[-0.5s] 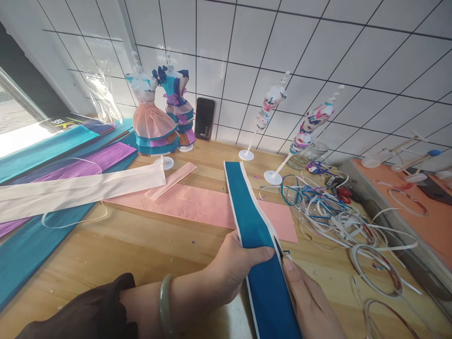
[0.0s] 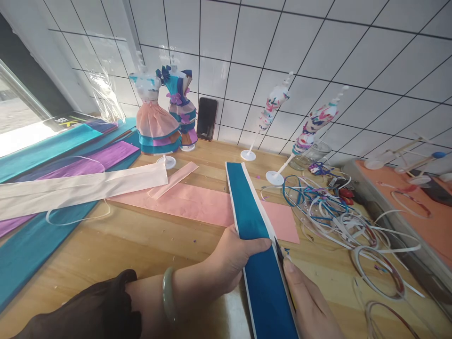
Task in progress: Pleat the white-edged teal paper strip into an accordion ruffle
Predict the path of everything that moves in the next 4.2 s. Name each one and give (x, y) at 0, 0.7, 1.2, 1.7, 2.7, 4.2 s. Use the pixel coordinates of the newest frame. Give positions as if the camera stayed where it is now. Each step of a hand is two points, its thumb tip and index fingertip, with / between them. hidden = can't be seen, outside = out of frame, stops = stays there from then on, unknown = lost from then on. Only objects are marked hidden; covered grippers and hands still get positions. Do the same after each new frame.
left hand: (280, 244)/(274, 227) (282, 252)/(278, 238) (283, 253)/(280, 240) (278, 243)/(274, 229) (280, 248)/(278, 237) (280, 247)/(276, 233)

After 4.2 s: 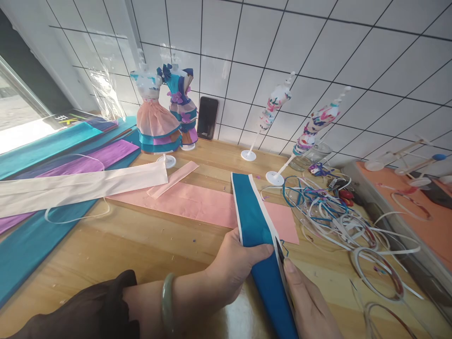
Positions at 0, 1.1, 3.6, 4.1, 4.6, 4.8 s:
left hand: (280, 247)/(275, 233) (275, 242)/(272, 228) (281, 248)/(275, 235) (280, 250)/(276, 234) (274, 239)/(272, 226) (278, 242)/(274, 228)

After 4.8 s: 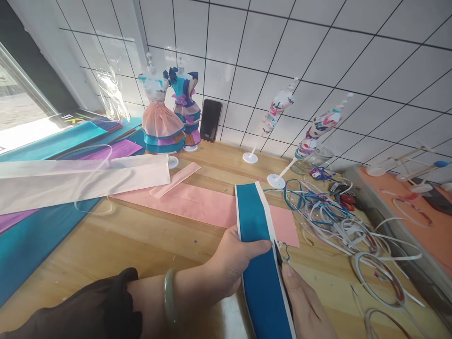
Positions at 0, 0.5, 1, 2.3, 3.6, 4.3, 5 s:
left hand: (279, 245)/(275, 230) (282, 252)/(279, 238) (281, 252)/(279, 238) (284, 253)/(278, 239) (277, 245)/(273, 231) (279, 248)/(276, 234) (272, 234)/(270, 224)
right hand: (287, 270)/(279, 264) (287, 275)/(279, 264) (275, 295)/(280, 263) (288, 271)/(279, 265) (286, 265)/(277, 263) (286, 261)/(273, 259) (281, 254)/(264, 253)

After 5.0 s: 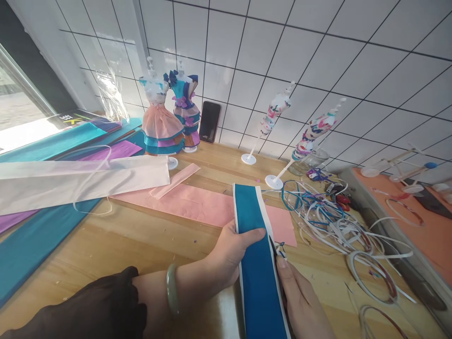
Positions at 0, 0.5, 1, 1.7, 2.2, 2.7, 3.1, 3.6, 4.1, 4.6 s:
left hand: (270, 233)/(267, 224) (275, 240)/(270, 225) (274, 238)/(270, 225) (271, 235)/(270, 225) (276, 245)/(276, 234) (277, 248)/(276, 236) (277, 248)/(276, 236) (278, 248)/(275, 238) (272, 235)/(270, 223) (277, 243)/(274, 235)

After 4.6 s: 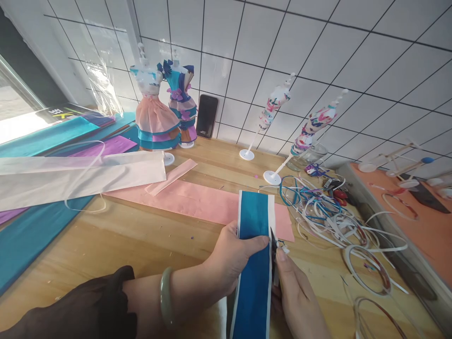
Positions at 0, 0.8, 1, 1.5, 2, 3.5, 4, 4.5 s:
white-edged teal paper strip: (254, 264) (255, 265) (255, 266) (256, 265) (256, 265) (233, 243) (234, 240) (238, 244)
left hand: (275, 239)/(272, 231) (275, 238)/(271, 233) (275, 238)/(271, 232) (273, 239)/(270, 232) (274, 240)/(271, 233) (221, 182)/(217, 182) (216, 179)/(212, 180) (232, 191)/(229, 192)

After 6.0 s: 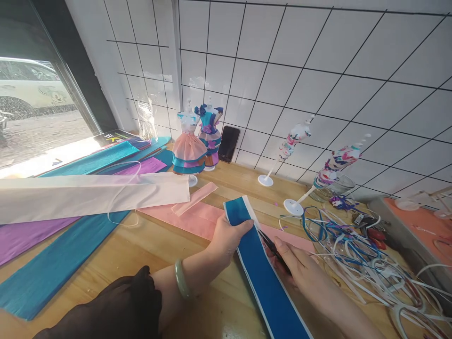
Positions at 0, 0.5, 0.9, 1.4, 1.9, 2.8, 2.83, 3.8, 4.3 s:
small black thread snips: (273, 249) (268, 247) (265, 245) (265, 241) stops
left hand: (255, 220)/(251, 216) (256, 222)/(251, 216) (257, 224)/(251, 217) (258, 225)/(257, 218) (260, 226)/(256, 221) (261, 226)/(256, 222) (261, 226)/(256, 223) (262, 227)/(262, 230) (260, 226)/(262, 230)
right hand: (275, 242)/(261, 253) (271, 241)/(260, 255) (267, 239)/(265, 265) (266, 238)/(264, 256) (266, 239)/(255, 244) (265, 238)/(254, 238) (265, 238)/(254, 238) (266, 238)/(252, 236) (266, 238)/(253, 235)

